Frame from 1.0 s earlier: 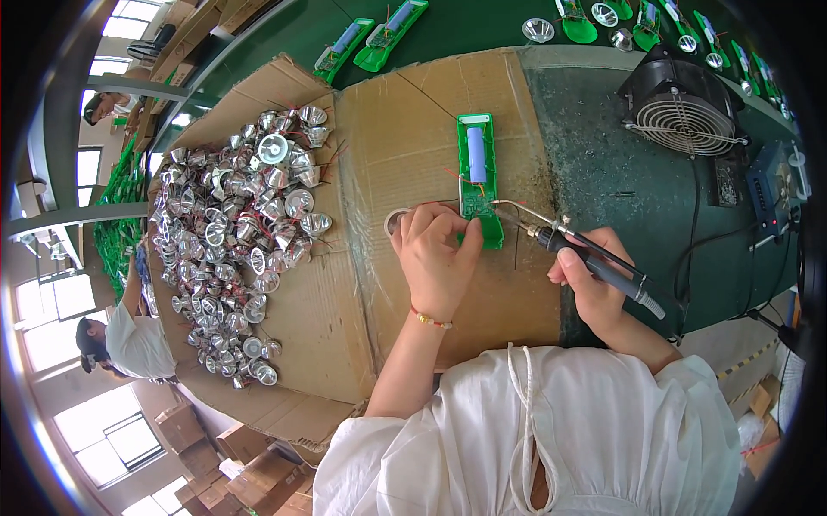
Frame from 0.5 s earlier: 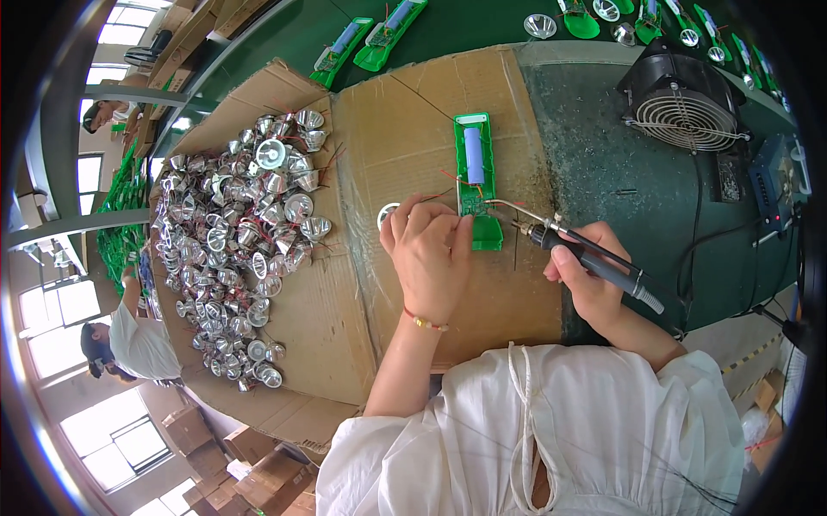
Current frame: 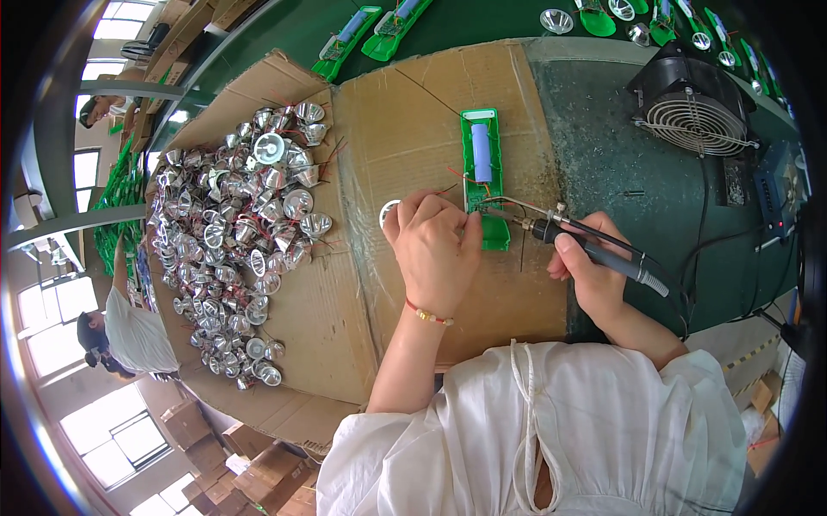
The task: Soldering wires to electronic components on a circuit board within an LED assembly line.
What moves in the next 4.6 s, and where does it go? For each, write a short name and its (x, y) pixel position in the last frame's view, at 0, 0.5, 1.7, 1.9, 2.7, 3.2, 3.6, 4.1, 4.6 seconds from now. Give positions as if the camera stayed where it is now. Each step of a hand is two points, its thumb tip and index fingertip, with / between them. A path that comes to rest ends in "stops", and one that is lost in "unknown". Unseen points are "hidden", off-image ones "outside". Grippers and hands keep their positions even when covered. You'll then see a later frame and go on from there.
soldering iron with solder feeder: (592, 250) (596, 257) (648, 249) (643, 254) (649, 253) (612, 276) (607, 280) (621, 277) (620, 278)
green lamp housing with battery: (483, 178) (489, 180) (516, 95) outside stops
green lamp housing with battery: (398, 25) (398, 25) (398, 25) outside (499, 195) stops
silver LED reflector cup: (393, 214) (397, 214) (407, 210) (530, 33) stops
left hand: (472, 215)/(464, 224) (472, 213)/(464, 222) (529, 164)/(491, 147) (486, 13)/outside (423, 208)/(406, 183) (481, 237)/(478, 239) (494, 239)/(486, 237) (489, 239)/(482, 237) (488, 258)/(481, 255)
right hand: (559, 237)/(567, 234) (565, 242)/(570, 238) (624, 233)/(628, 226) (617, 234)/(624, 228) (625, 229)/(626, 225) (585, 269)/(594, 258) (579, 267)/(587, 259) (595, 267)/(600, 257) (592, 266)/(597, 256)

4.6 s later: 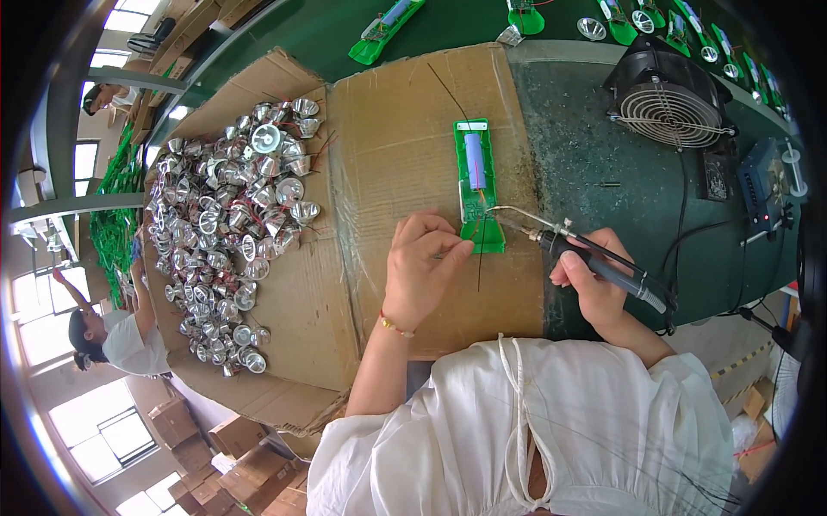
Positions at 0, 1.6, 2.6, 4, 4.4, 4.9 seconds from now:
soldering iron with solder feeder: (596, 263) (623, 244) (623, 245) (572, 245) (580, 245) (577, 249)
green lamp housing with battery: (477, 186) (472, 35) (489, 0) stops
green lamp housing with battery: (386, 28) (386, 28) (386, 28) (462, 178) stops
left hand: (467, 246)/(460, 242) (456, 64)/(450, 72) (322, 145)/(322, 145) (453, 218)/(450, 231) (453, 217)/(447, 232) (460, 220)/(452, 224)
right hand: (567, 251)/(573, 243) (590, 224)/(595, 218) (591, 220)/(594, 218) (539, 228)/(545, 224) (549, 230)/(555, 227) (547, 238)/(553, 234)

